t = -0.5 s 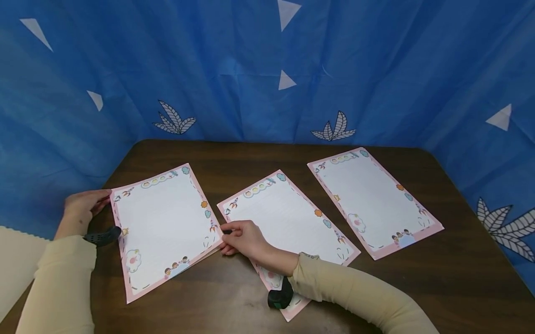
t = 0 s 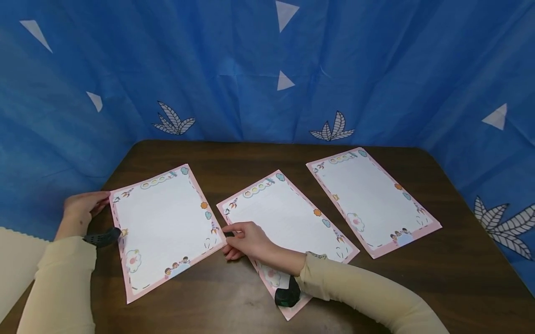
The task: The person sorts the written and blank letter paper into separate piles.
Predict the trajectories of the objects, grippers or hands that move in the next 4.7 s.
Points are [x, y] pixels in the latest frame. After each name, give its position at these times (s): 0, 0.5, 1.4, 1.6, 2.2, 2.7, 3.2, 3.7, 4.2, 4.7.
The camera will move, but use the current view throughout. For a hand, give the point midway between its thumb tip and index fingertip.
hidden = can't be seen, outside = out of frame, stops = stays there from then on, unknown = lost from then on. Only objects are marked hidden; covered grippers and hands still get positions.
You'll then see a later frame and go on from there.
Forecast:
right hand: [221, 239] [281, 238] [354, 237] [351, 241] [345, 249] stops

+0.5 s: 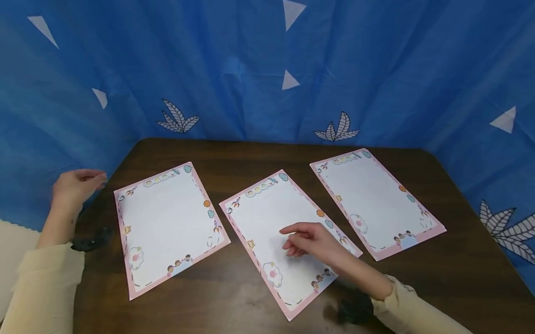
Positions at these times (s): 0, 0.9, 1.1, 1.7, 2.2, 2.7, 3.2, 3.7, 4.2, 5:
right hand: [284, 238] [357, 239] [354, 242] [348, 251] stops

